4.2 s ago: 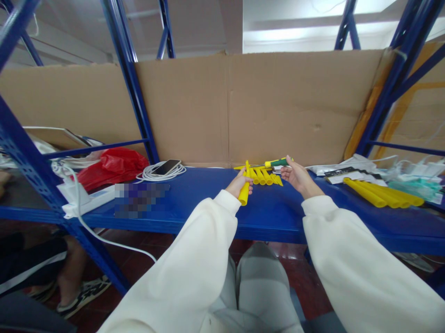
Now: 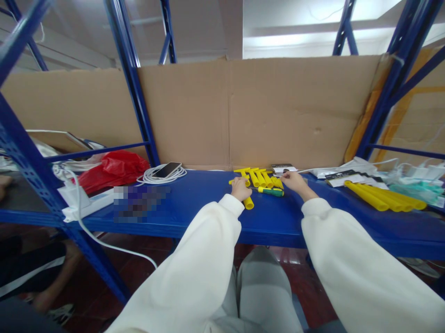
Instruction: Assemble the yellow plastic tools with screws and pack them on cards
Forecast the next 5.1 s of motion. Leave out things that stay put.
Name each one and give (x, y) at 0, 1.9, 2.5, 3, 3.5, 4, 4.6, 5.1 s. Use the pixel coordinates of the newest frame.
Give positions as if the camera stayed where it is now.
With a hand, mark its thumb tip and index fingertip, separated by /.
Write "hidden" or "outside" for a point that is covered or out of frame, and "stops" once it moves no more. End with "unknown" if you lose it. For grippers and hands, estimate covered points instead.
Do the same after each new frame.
yellow plastic scraper: (245, 196) (246, 196) (245, 196) (241, 190) (232, 182) (232, 179) (238, 177) (252, 184)
black and white packaging card: (284, 168) (277, 154) (270, 163) (263, 165) (255, 172) (251, 176) (250, 175) (248, 176)
left hand: (247, 190)/(248, 181) (248, 189)/(250, 183) (244, 187)/(240, 180) (245, 179)/(244, 174) (228, 172)/(228, 169) (223, 174)/(224, 172) (231, 171)/(232, 171) (243, 165)/(244, 167)
right hand: (281, 178)/(279, 180) (284, 153)/(286, 158) (272, 166)/(279, 163) (264, 170)/(273, 166) (261, 173)/(267, 169) (258, 176)/(262, 172) (254, 179)/(259, 175) (254, 179)/(261, 176)

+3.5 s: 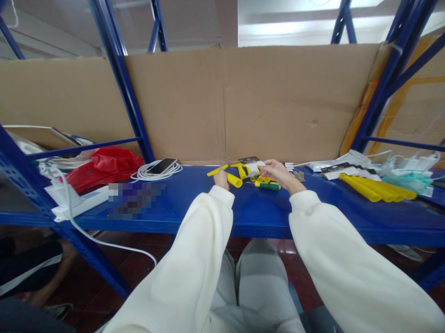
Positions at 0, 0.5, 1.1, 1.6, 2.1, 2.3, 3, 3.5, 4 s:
yellow plastic scraper: (229, 177) (228, 174) (235, 172) (248, 179) (253, 182) (255, 183) (263, 184) (265, 185) (261, 185)
black and white packaging card: (251, 166) (248, 171) (246, 169) (244, 171) (247, 169) (246, 168) (247, 168) (247, 170) (243, 171)
left hand: (224, 168)/(224, 165) (220, 169)/(220, 167) (227, 166)/(229, 166) (239, 160)/(240, 161) (236, 161)/(241, 162) (230, 161)/(238, 164) (227, 158)/(237, 165) (246, 170)/(244, 170) (240, 169)/(239, 167)
right hand: (257, 168)/(263, 164) (255, 171)/(259, 166) (250, 174)/(255, 170) (251, 174)/(257, 171) (252, 170)/(259, 169) (253, 169)/(260, 169) (257, 168)/(261, 167) (258, 168)/(261, 167) (251, 177)/(255, 172)

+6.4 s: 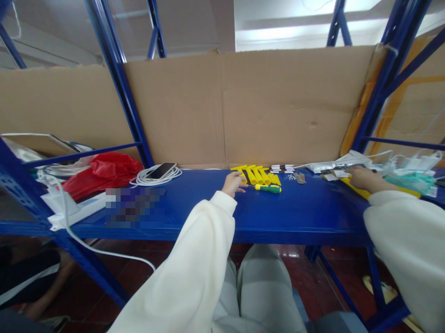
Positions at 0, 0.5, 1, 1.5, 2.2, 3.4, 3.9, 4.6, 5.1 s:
green and yellow screwdriver: (266, 188) (266, 188) (266, 188) (266, 188) (265, 187) (282, 187) stops
yellow plastic scraper: (243, 176) (243, 176) (241, 175) (235, 178) (231, 181) (240, 181) (244, 183) stops
metal scraper blade: hidden hidden hidden hidden hidden (300, 178) (299, 178) (275, 164) (262, 173)
left hand: (245, 178)/(243, 171) (243, 178)/(245, 175) (247, 183)/(251, 178) (234, 175)/(236, 176) (232, 184)/(231, 178) (242, 180)/(238, 179) (247, 185)/(246, 180) stops
right hand: (350, 175)/(341, 172) (284, 157)/(277, 156) (271, 176)/(264, 176) (271, 177)/(264, 176) (260, 187)/(263, 186) (301, 177)/(307, 178) (297, 180)/(305, 177) (281, 166)/(283, 169) (268, 179)/(271, 182)

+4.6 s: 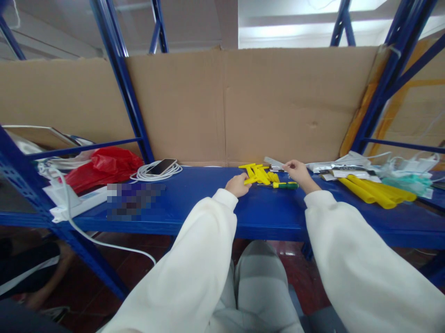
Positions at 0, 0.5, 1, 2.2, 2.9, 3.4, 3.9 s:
metal scraper blade: (275, 163) (262, 171) (265, 172) (261, 178) (260, 179) stops
left hand: (249, 185)/(248, 180) (248, 182)/(247, 178) (249, 182)/(248, 176) (251, 183)/(259, 176) (250, 185)/(258, 178) stops
right hand: (281, 165)/(283, 168) (268, 178)/(270, 181) (265, 178)/(269, 180) (254, 168)/(260, 173) (274, 175)/(272, 176) (275, 181)/(278, 179) (278, 179)/(281, 176)

